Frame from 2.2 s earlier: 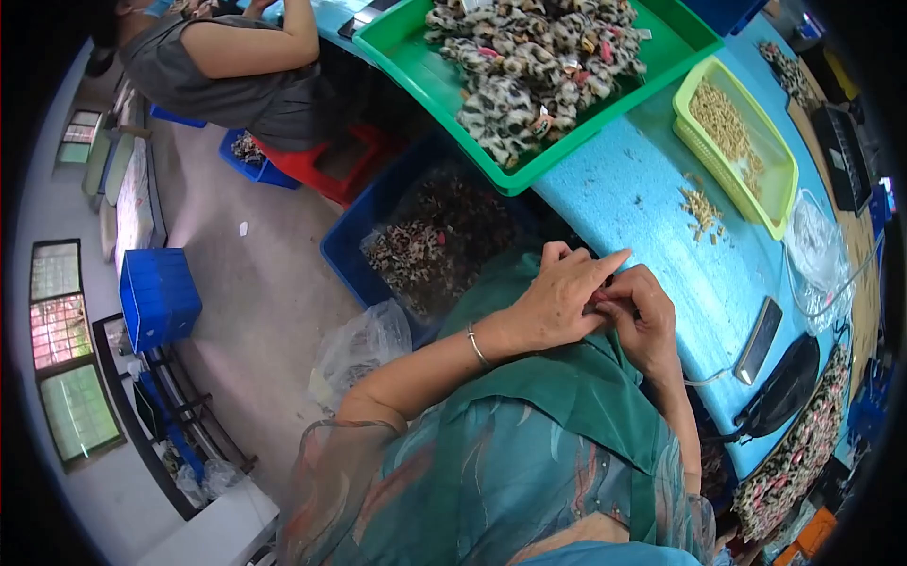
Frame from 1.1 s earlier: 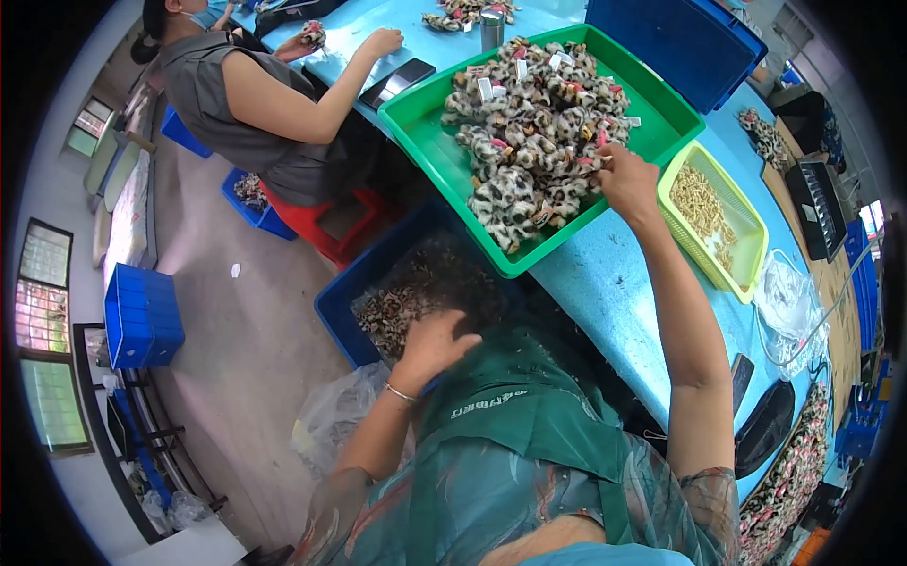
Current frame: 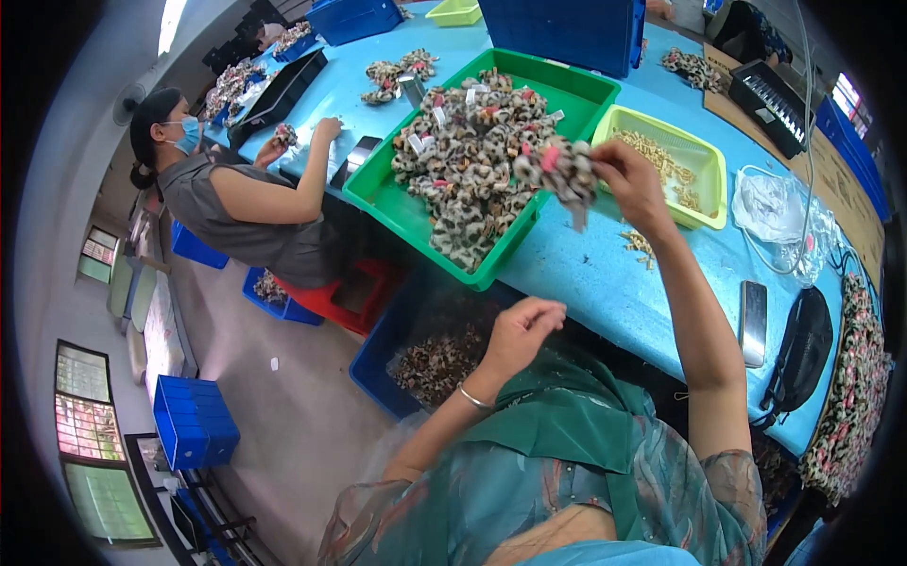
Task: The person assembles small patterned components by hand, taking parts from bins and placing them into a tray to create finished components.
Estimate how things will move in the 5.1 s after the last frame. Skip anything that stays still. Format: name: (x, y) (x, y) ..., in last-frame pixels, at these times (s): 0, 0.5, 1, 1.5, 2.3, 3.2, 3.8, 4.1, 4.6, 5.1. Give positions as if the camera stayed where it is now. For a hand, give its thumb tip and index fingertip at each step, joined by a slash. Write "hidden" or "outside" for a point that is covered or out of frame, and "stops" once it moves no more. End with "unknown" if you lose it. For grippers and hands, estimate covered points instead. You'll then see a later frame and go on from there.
leopard-print plush piece with pink lining: (561, 170) (566, 301) (573, 317) (593, 325) (578, 327) (573, 335) (565, 319) (572, 322) (579, 325) (581, 323)
small beige peg: hidden hidden hidden hidden hidden hidden hidden (664, 271) (657, 279) (631, 307)
left hand: (557, 314)/(563, 306) (556, 297)/(563, 297) (567, 300)/(571, 300) (577, 329)/(593, 318) (577, 342)/(576, 322) (574, 326)/(581, 322) (576, 318)/(578, 315) (579, 320)/(581, 317) (588, 321)/(589, 318) (583, 318)/(590, 316)
right hand: (595, 165)/(593, 158) (591, 306)/(599, 292) (587, 321)/(587, 308) (604, 313)/(602, 314) (594, 327)/(597, 322) (579, 304)/(587, 312) (595, 318)/(590, 310) (661, 269)/(666, 266) (663, 279)/(669, 272) (630, 309)/(634, 302)

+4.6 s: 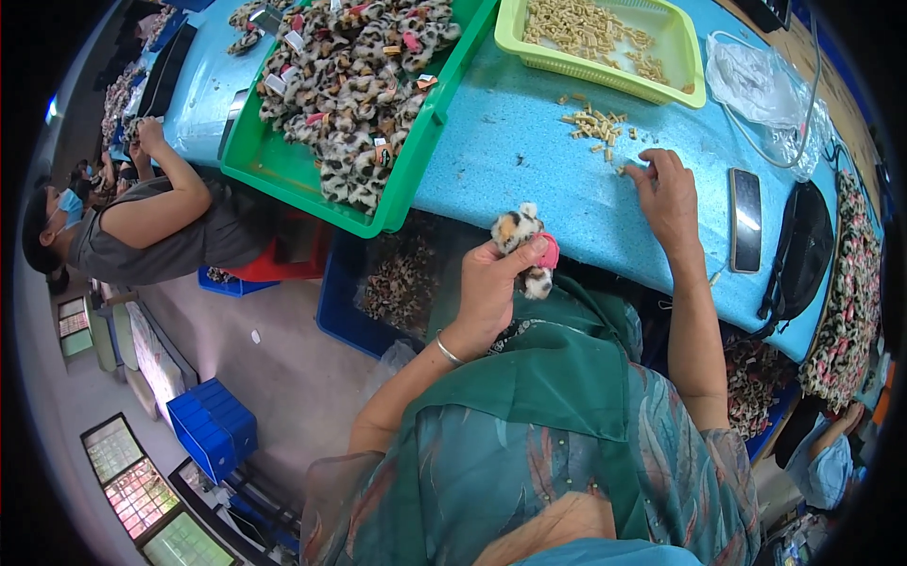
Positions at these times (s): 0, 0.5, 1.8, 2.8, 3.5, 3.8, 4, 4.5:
small beige peg: (621, 170) (592, 212) (564, 260) hidden hidden hidden hidden hidden
left hand: (538, 240)/(540, 233) (531, 237)/(540, 230) (554, 252)/(558, 243) (544, 261)/(547, 246) (539, 264)/(545, 249) stops
right hand: (629, 169)/(635, 160) (591, 215)/(594, 205) (564, 265)/(570, 255) (557, 268)/(563, 250) (552, 270)/(556, 252) stops

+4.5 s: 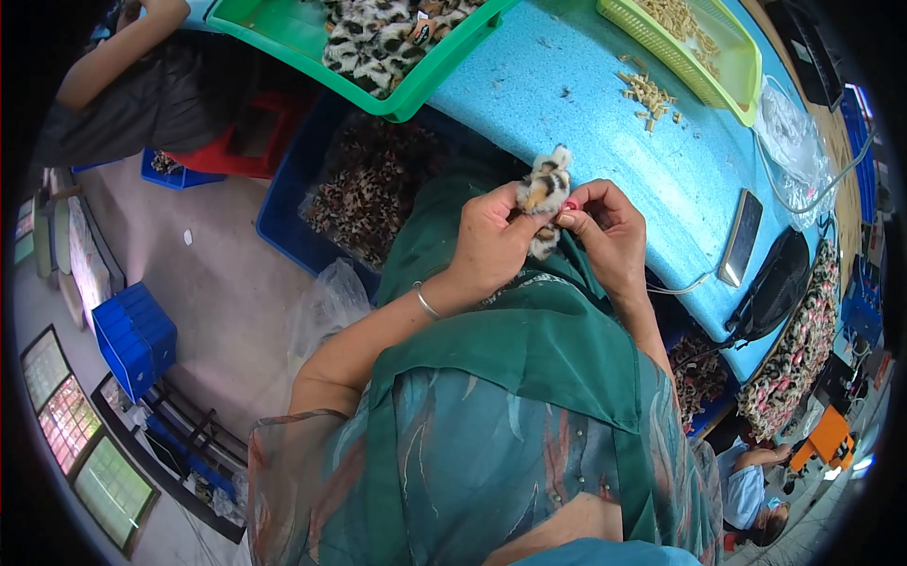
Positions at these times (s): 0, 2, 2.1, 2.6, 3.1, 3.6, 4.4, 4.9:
left hand: (549, 206)/(555, 194) (554, 204)/(564, 192) (555, 202)/(565, 189) (558, 205)/(564, 200) (554, 214)/(555, 206) (547, 213)/(547, 200) (556, 213)/(558, 193) (549, 219)/(543, 176)
right hand: (560, 212)/(568, 199) (568, 232)/(579, 217) (570, 232)/(580, 217) (573, 224)/(580, 212) (566, 218)/(576, 203) (549, 218)/(566, 203) (569, 202)/(571, 192) (562, 208)/(567, 201)

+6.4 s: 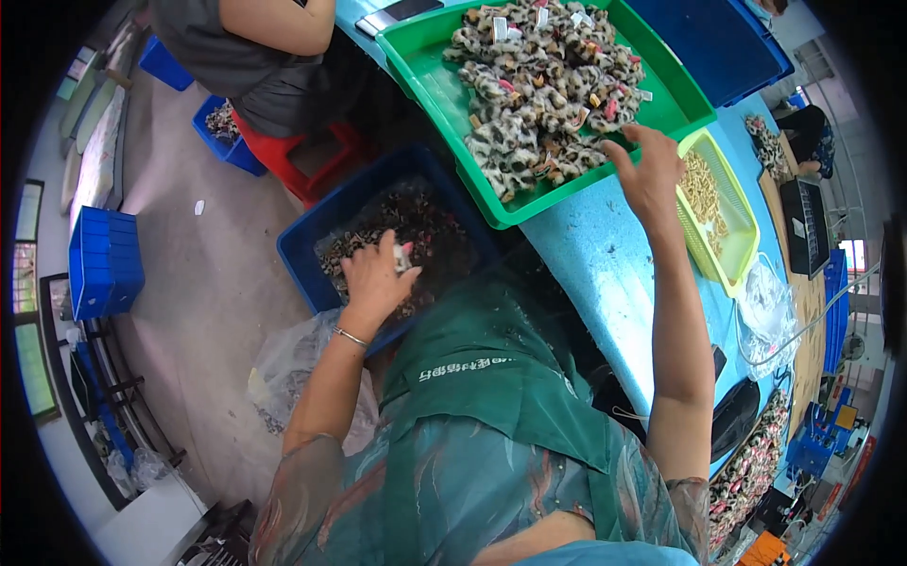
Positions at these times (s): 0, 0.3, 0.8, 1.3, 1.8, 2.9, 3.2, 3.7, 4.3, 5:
leopard-print plush piece with pink lining: (590, 150) (610, 132) (562, 291) (571, 321) (573, 336) (573, 316) (576, 332) (572, 328) (575, 313) (576, 317)
small beige peg: hidden hidden hidden hidden hidden hidden (666, 290) (662, 287) (634, 326) (613, 334)
left hand: (410, 267)/(391, 240) (462, 291)/(454, 273) (564, 269)/(569, 272) (567, 310)/(575, 304) (562, 327)/(589, 317) (582, 337)/(588, 323) (581, 357)/(592, 344) (591, 342)/(591, 337) (586, 309)/(588, 307) (586, 324)/(592, 317)
right hand: (613, 139)/(624, 133) (628, 145)/(631, 129) (598, 339)/(608, 323) (580, 337)/(589, 333) (590, 321)/(589, 321) (593, 332)/(591, 330) (604, 310)/(596, 306) (649, 289)/(654, 290) (614, 329)/(619, 325) (597, 336)/(598, 335)

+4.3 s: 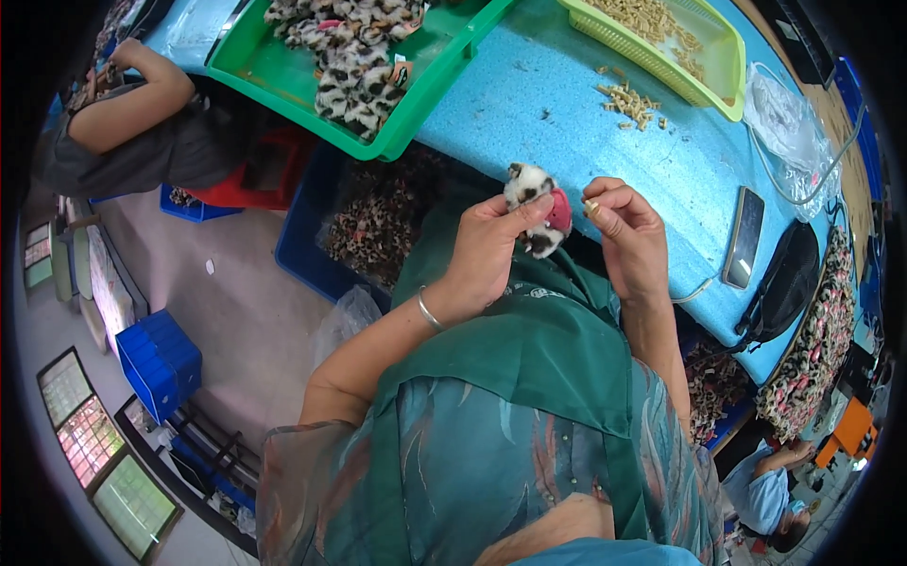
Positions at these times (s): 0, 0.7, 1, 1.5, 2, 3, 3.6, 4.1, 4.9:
leopard-print plush piece with pink lining: (537, 208) (538, 213) (532, 205) (531, 197) (535, 199) (517, 217) (520, 219) (520, 240) hidden
small beige peg: (590, 205) (561, 228) (555, 223) (549, 225) hidden hidden (532, 231) hidden hidden
left hand: (543, 200)/(550, 196) (550, 217)/(558, 206) (550, 221)/(553, 207) (544, 219)/(543, 198) (547, 229)/(545, 211) (532, 232)/(533, 213) (530, 228)/(532, 203) (535, 243)/(537, 228) (400, 240)/(371, 214)
right hand: (591, 211)/(594, 203) (570, 227)/(571, 226) (561, 225)/(567, 223) (554, 225)/(563, 210) (544, 230)/(555, 217) (540, 229)/(545, 219) (545, 227)/(546, 217) (543, 237)/(537, 235) outside

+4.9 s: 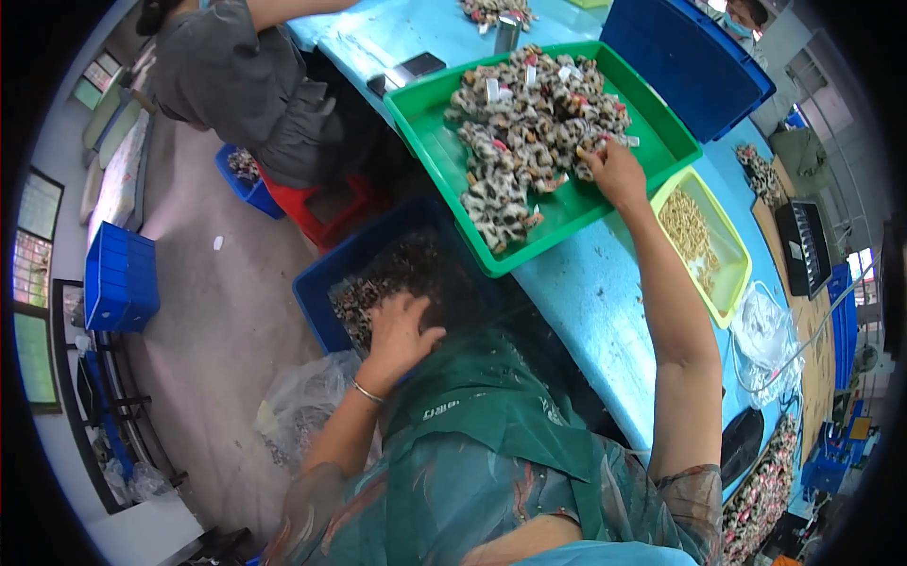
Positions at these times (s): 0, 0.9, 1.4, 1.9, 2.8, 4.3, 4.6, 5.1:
leopard-print plush piece with pink lining: (592, 153) (587, 358) (585, 389) (564, 376) (565, 352) (559, 332) (563, 342) (560, 342)
left hand: (438, 333)/(425, 301) (573, 371)/(586, 356) (561, 379)/(584, 373) (561, 403)/(567, 377) (555, 350)/(560, 339) (555, 324)/(563, 332) (562, 349)/(568, 346) (566, 359)/(569, 347)
right hand: (587, 154)/(601, 155) (597, 344)/(595, 345) (601, 369)/(598, 371) (574, 354)/(571, 355) (569, 375)/(576, 367) (554, 362)/(561, 358) (577, 360)/(581, 358) (644, 317)/(649, 311)

